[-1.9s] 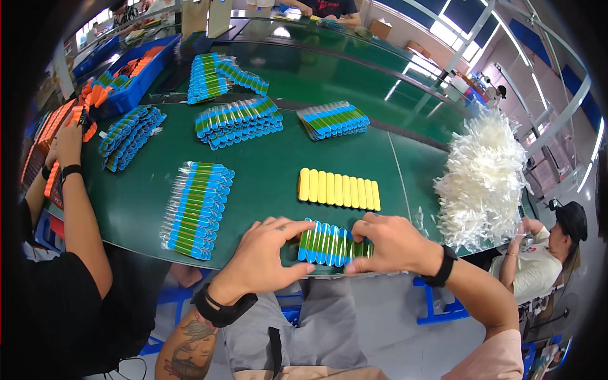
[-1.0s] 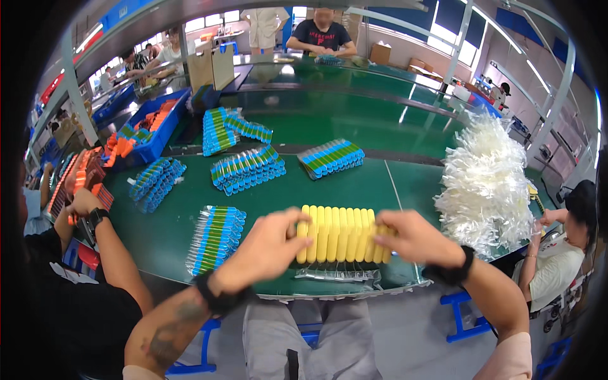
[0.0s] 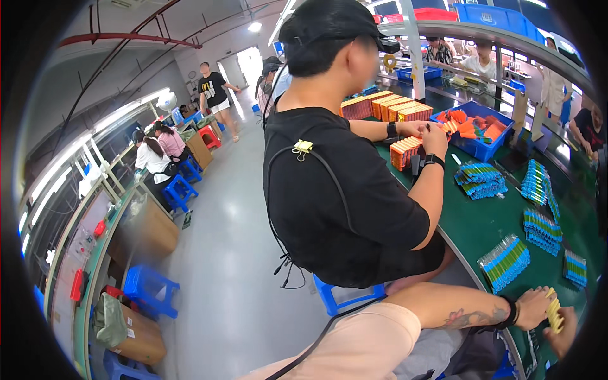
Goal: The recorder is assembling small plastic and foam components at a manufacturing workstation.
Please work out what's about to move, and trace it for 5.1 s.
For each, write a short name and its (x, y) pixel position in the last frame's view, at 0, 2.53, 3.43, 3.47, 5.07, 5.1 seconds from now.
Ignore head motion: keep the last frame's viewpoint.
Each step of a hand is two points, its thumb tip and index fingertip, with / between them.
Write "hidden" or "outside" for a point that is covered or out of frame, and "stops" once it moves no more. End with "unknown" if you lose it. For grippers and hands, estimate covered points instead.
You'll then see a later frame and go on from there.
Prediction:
left hand: (537, 321)/(551, 296) (537, 336)/(541, 317) (525, 330)/(532, 311) (526, 331)/(533, 313) (473, 307)/(483, 290) (476, 306)/(485, 288)

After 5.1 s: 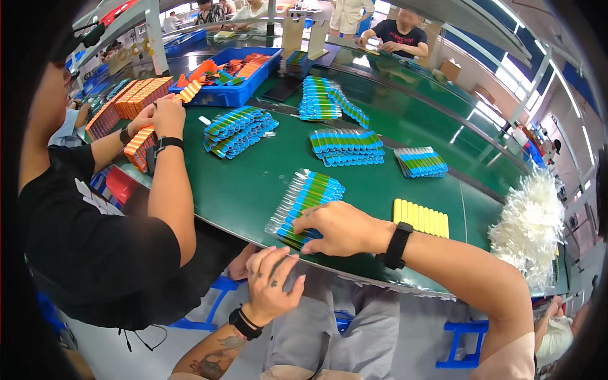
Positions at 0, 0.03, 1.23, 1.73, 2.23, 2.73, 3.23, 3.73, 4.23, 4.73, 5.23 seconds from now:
yellow foam and blue plastic strip: (309, 204) (309, 205) (347, 195) (420, 302) (422, 278) (415, 278) (408, 279) (409, 286) (405, 276) (406, 247) (414, 258)
left hand: (299, 277)/(295, 257) (302, 274)/(297, 254) (317, 230)/(318, 212) (380, 297)/(387, 287) (386, 289)/(399, 283) (375, 282)/(381, 273) (388, 244)/(391, 239) (375, 227)/(380, 221) (374, 232)/(378, 231) (393, 244)/(388, 237) (392, 241)/(384, 249)
right hand: (311, 252)/(303, 232) (310, 250)/(303, 231) (395, 180)/(381, 184) (451, 290)/(446, 298) (455, 291)/(451, 286) (461, 268)/(464, 260) (439, 275)/(446, 270) (387, 264)/(393, 259) (443, 280)/(448, 275) (410, 265)/(414, 247) (399, 251)/(403, 252)

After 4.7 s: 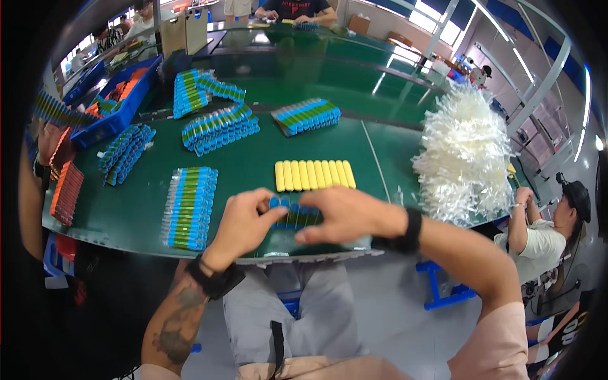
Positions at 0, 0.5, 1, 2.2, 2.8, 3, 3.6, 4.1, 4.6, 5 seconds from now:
yellow foam and blue plastic strip: (296, 213) (311, 220) (308, 219) (310, 220) (334, 314) (316, 209) (311, 174) stops
left hand: (279, 214)/(273, 208) (276, 211)/(271, 222) (273, 210)/(268, 224) (282, 244)/(283, 220) (282, 320)/(287, 317) (280, 200)/(278, 189) (286, 196)/(282, 154) outside/(374, 359) outside/(379, 363) outside/(400, 360)
right hand: (303, 231)/(308, 209) (285, 220)/(295, 219) (300, 223)/(326, 220) (342, 229)/(336, 211) (384, 292)/(375, 286) (350, 199)/(346, 182) (335, 195)/(338, 158) (307, 196)/(303, 149) (305, 200)/(297, 151) (307, 199)/(298, 149)

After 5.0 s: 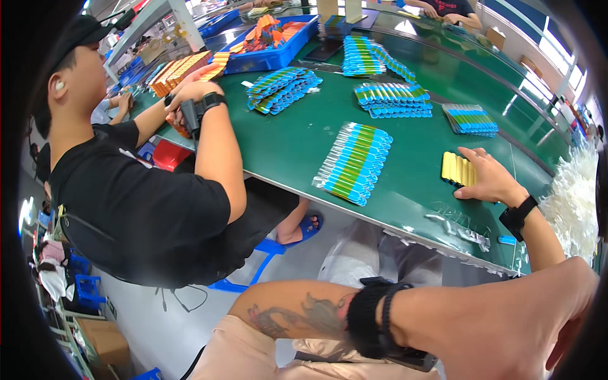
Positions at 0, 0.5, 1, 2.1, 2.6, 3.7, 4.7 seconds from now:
clear backing film: (458, 230) (443, 219) (428, 207) hidden hidden hidden hidden
left hand: (538, 353)/(548, 323) (484, 226)/(473, 226) (423, 185)/(418, 192) (430, 199)/(425, 200) (434, 198)/(427, 198) (443, 233)/(440, 218) (365, 220)/(363, 198)
right hand: (459, 197)/(462, 149) (429, 219)/(432, 181) (438, 217)/(444, 214) (560, 188)/(575, 172) (561, 193)/(577, 178) (368, 199)/(361, 166) (358, 185)/(353, 180)

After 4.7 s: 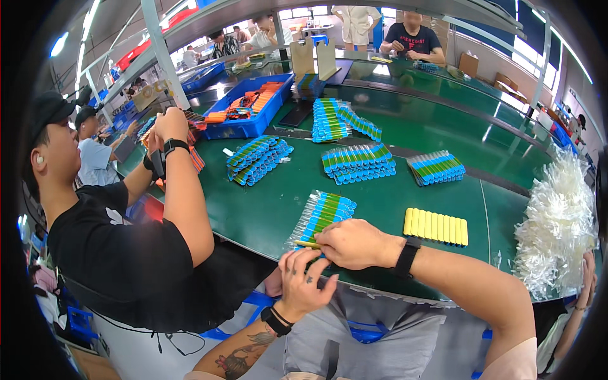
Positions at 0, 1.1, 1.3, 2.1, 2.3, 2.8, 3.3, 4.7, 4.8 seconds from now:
yellow foam and blue plastic strip: (321, 220) (411, 285) (404, 316) (421, 292) (421, 289) (419, 295) (424, 289) (423, 265) (423, 267)
small blue plastic stick: (479, 279) (479, 279) (479, 279) (479, 279) (474, 279) (458, 279) (441, 279) hidden hidden
left hand: (334, 279)/(329, 261) (373, 285)/(373, 288) (369, 310)/(372, 312) (371, 287)/(385, 276) (372, 278)/(383, 271) (378, 256)/(382, 258) (373, 251)/(379, 255) (399, 260)/(399, 251) (399, 260)/(400, 252)
right hand: (326, 250)/(322, 244) (446, 295)/(444, 297) (435, 328)/(433, 324) (455, 307)/(453, 291) (477, 279)/(480, 268) (421, 278)/(424, 273) (451, 282)/(452, 278) (407, 266)/(408, 262) (408, 267)/(409, 264)

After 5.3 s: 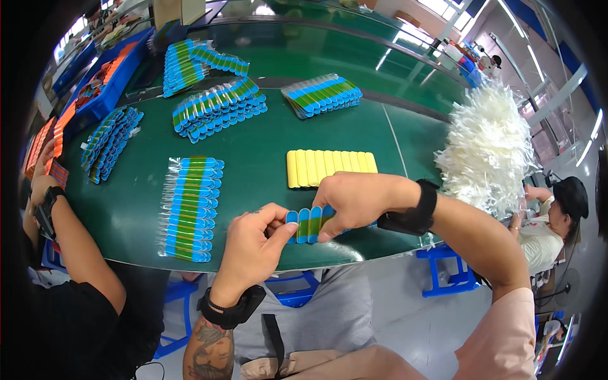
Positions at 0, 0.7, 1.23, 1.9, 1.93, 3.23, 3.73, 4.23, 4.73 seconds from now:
yellow foam and blue plastic strip: (325, 223) (331, 224) (336, 224) (334, 233) (336, 241) (335, 171) (341, 167) (351, 165) (351, 165)
clear backing film: hidden hidden hidden hidden hidden (335, 240) (335, 240) (286, 235) (541, 124)
left hand: (292, 226)/(292, 224) (289, 224)/(287, 226) (288, 213)/(290, 209) (290, 256)/(299, 246) (292, 267)/(300, 259) (286, 175)/(281, 143) (295, 197)/(301, 141) (266, 219)/(277, 220) (266, 233)/(269, 232)
right hand: (318, 240)/(327, 228) (335, 220)/(359, 219) (332, 215)/(361, 212) (379, 239)/(375, 233) (382, 250)/(378, 246) (367, 169)/(367, 150) (366, 201)/(364, 152) (305, 243)/(300, 228) (546, 130)/(541, 134)

